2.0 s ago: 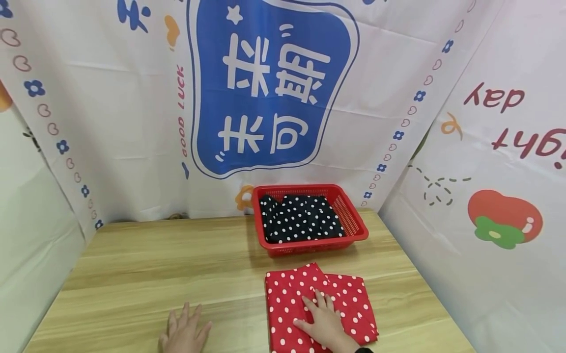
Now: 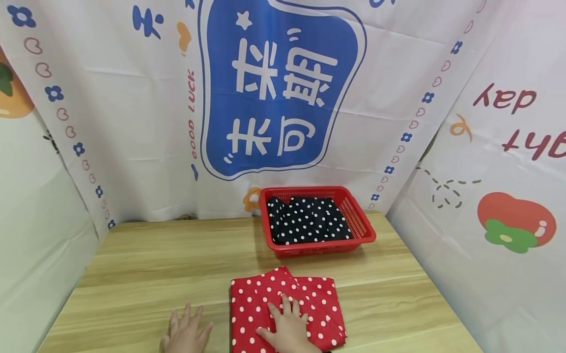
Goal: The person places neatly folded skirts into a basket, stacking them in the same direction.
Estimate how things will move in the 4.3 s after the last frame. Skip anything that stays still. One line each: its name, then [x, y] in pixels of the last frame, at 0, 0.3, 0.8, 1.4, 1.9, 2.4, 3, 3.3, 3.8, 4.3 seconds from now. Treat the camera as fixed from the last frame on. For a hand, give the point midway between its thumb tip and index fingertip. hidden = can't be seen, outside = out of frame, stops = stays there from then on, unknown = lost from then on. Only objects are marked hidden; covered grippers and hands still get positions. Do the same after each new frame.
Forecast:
folded red polka-dot skirt: [286, 313] [280, 314] [271, 315] [272, 316] [270, 311] [272, 305] [281, 289] [292, 277] [309, 260] [317, 242]
left hand: [201, 314] [202, 314] [206, 317] [223, 325] [216, 309] [213, 301] [218, 279] [229, 267] [250, 249] [264, 232]

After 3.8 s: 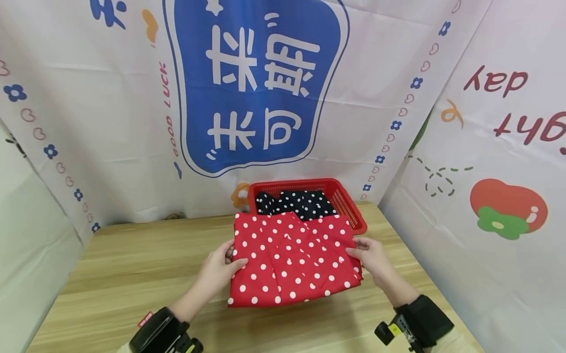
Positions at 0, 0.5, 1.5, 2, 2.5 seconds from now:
folded red polka-dot skirt: [295, 258] [304, 239] [304, 224] [303, 220] [304, 207]
left hand: [234, 250] [249, 231] [254, 218] [254, 213] [256, 202]
right hand: [340, 245] [345, 232] [344, 215] [341, 210] [340, 201]

